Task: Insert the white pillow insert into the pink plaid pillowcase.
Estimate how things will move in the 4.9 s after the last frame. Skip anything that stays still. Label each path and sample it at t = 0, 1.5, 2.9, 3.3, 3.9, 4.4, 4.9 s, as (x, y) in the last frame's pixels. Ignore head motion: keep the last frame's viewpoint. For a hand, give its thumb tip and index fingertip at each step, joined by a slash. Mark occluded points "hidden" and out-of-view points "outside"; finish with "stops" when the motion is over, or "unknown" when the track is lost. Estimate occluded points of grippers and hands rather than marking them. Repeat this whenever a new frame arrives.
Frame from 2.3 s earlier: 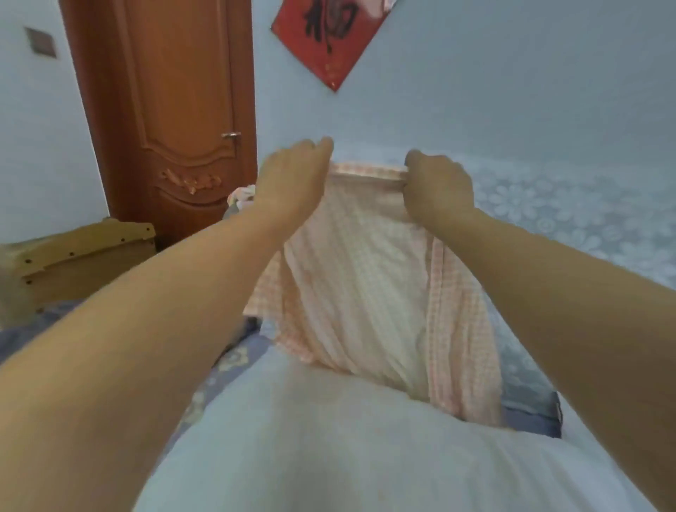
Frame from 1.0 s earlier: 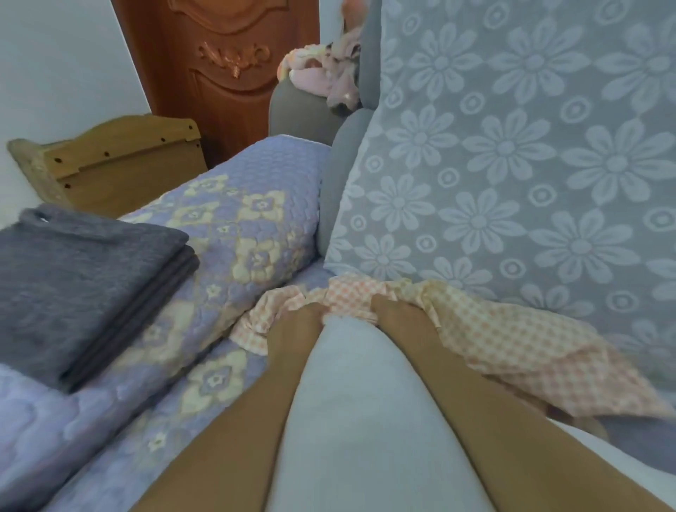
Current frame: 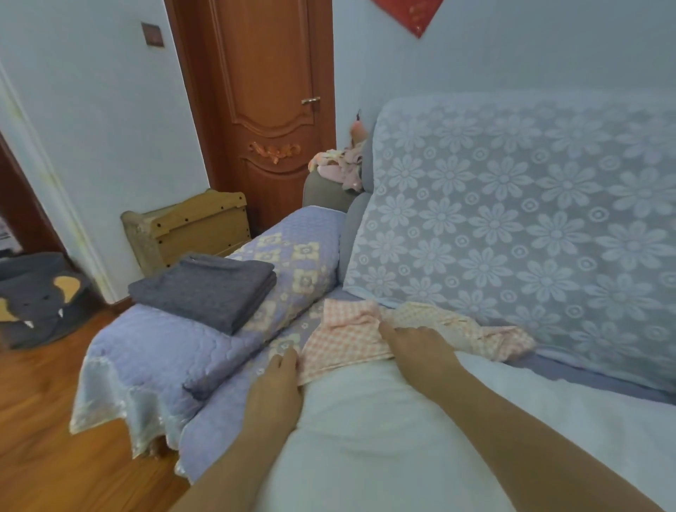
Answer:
pink plaid pillowcase: (364, 333) (396, 341) (414, 434) (431, 393) (455, 454) (443, 417) (419, 262)
white pillow insert: (401, 449) (401, 449) outside outside outside outside (469, 465)
left hand: (292, 380)/(297, 360) (328, 390)/(344, 393) (319, 366)/(333, 379) (322, 297)/(329, 312) (351, 298)/(395, 328) (292, 425)/(295, 433) (250, 359)/(264, 337)
right hand: (402, 345)/(377, 317) (492, 365)/(480, 332) (544, 388)/(557, 400) outside (394, 366)/(389, 361) (447, 326)/(451, 353) (462, 202)/(469, 214)

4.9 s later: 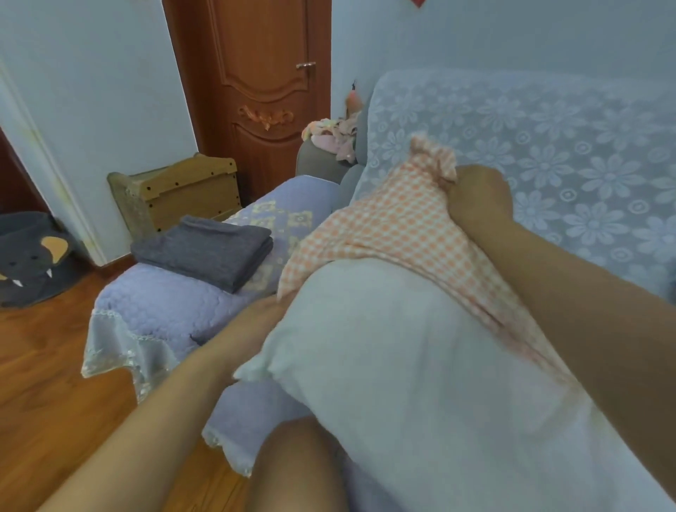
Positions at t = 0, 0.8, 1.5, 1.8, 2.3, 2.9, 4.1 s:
pink plaid pillowcase: (407, 232) (379, 295) (405, 319) (398, 309) (424, 333) (406, 332) (344, 326)
white pillow insert: (438, 391) (458, 414) (466, 430) (466, 430) (466, 430) (486, 451) (451, 328)
left hand: (256, 310)/(268, 293) (362, 363)/(345, 337) (302, 334)/(308, 333) (313, 363)/(320, 360) (303, 346)/(308, 348) (323, 375)/(321, 347) (335, 360)/(344, 340)
right hand: (449, 177)/(454, 188) (453, 332)/(434, 319) (497, 379)/(482, 371) (562, 340)/(564, 333) (582, 435)/(577, 443) (408, 419)/(403, 395) (442, 279)/(429, 255)

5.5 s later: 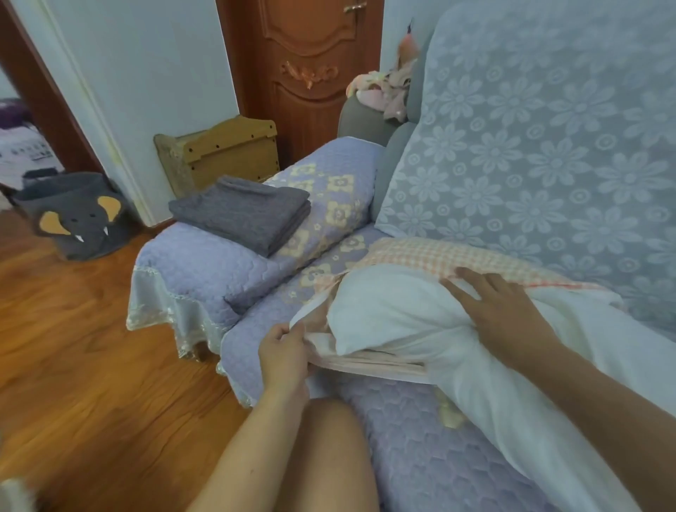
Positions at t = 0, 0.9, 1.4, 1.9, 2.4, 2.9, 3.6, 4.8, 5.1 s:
pink plaid pillowcase: (407, 259) (413, 274) (392, 337) (419, 317) (389, 422) (393, 404) (356, 386) (350, 289) (303, 320)
white pillow insert: (502, 364) (561, 418) (561, 418) (667, 345) (612, 458) (623, 479) (541, 436) (409, 345) (409, 345)
left hand: (300, 326)/(305, 328) (383, 336)/(389, 310) (361, 305)/(347, 315) (341, 178)/(338, 181) (383, 326)/(394, 320) (408, 324)/(371, 322) (406, 349)/(401, 352) (288, 289)/(286, 298) (275, 271)/(282, 278)
right hand: (493, 318)/(453, 280) (382, 405)/(368, 382) (443, 382)/(427, 382) (568, 428)/(580, 463) (461, 429)/(465, 451) (471, 438)/(483, 459) (462, 277)/(466, 282) (293, 313)/(313, 315) (325, 292)/(317, 277)

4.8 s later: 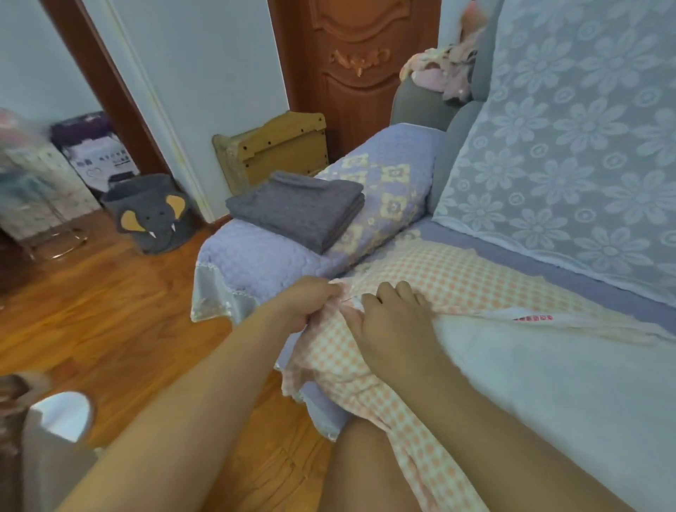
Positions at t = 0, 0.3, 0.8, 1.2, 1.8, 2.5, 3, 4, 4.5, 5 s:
pink plaid pillowcase: (412, 290) (360, 322) (345, 331) (344, 331) (385, 343) (404, 345) (463, 292) (519, 261) (474, 244) (523, 253)
white pillow insert: (539, 401) (539, 401) (539, 401) (539, 401) (539, 401) outside outside (607, 502) (562, 464) (601, 477)
left hand: (343, 288)/(341, 298) (329, 269)/(336, 276) (329, 279)/(342, 284) (340, 278)/(351, 288) (347, 262)/(337, 251) (460, 331)/(466, 307) outside/(666, 337) (596, 450)/(590, 456) (593, 436)/(574, 432) outside
right hand: (350, 316)/(372, 319) (384, 293)/(374, 276) (337, 289)/(342, 290) (353, 300)/(349, 294) (433, 289)/(427, 279) outside outside outside (667, 398)/outside outside

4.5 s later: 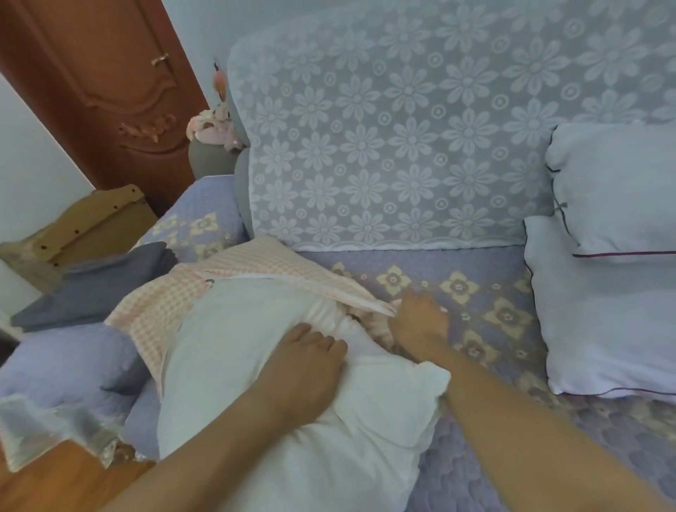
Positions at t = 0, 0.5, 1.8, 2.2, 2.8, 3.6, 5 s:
pink plaid pillowcase: (248, 266) (257, 264) (354, 267) (360, 278) (351, 272) (357, 273) (360, 268)
white pillow insert: (285, 396) (282, 392) (376, 393) (376, 393) (366, 400) (371, 403) (365, 406)
left hand: (335, 364)/(329, 367) (404, 400)/(402, 361) (447, 302)/(453, 294) (440, 354)/(440, 345) (459, 357)/(446, 351) (462, 342)/(456, 341) (442, 332)/(465, 326)
right hand: (394, 314)/(404, 295) (394, 302)/(385, 306) (506, 365)/(519, 333) (506, 372)/(487, 340) (497, 350)/(487, 338) (484, 351)/(472, 343) (501, 356)/(485, 343)

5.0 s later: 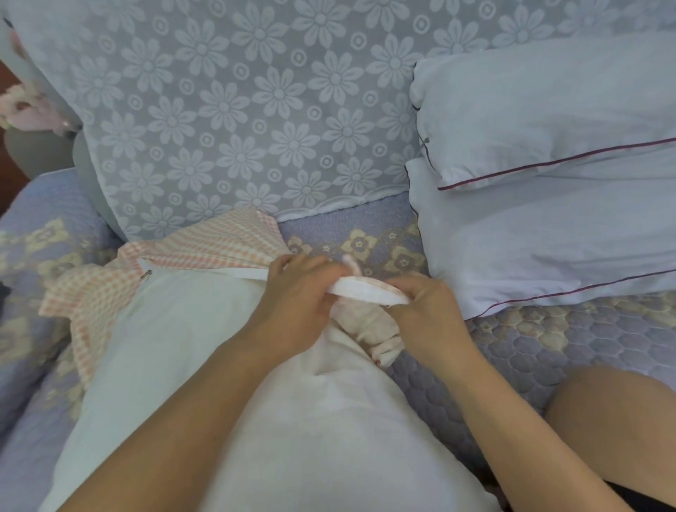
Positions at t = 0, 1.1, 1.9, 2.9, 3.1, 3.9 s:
pink plaid pillowcase: (217, 248) (221, 250) (226, 257) (232, 258) (232, 261) (229, 264)
white pillow insert: (254, 401) (233, 419) (222, 426) (217, 427) (221, 430) (214, 435)
left hand: (328, 297)/(349, 285) (352, 395)/(349, 353) (330, 374)/(291, 357) (322, 377)/(317, 367) (323, 375)/(325, 363) (337, 386)/(334, 342)
right hand: (386, 306)/(365, 297) (392, 315)/(385, 295) (382, 330)/(392, 326) (364, 384)/(355, 378) (363, 408)/(370, 405) (358, 432)/(358, 432)

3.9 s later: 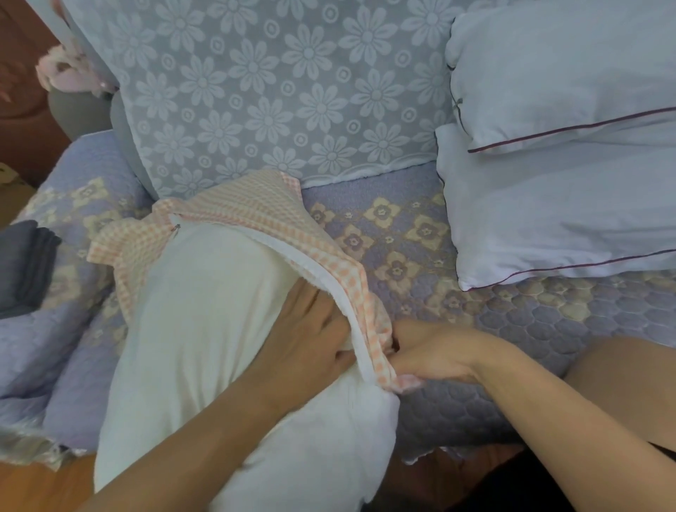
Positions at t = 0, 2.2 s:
pink plaid pillowcase: (259, 216) (297, 153)
white pillow insert: (243, 369) (269, 303)
left hand: (355, 336)/(354, 296) (373, 190)/(368, 234)
right hand: (373, 376)/(373, 378) (436, 78)/(443, 82)

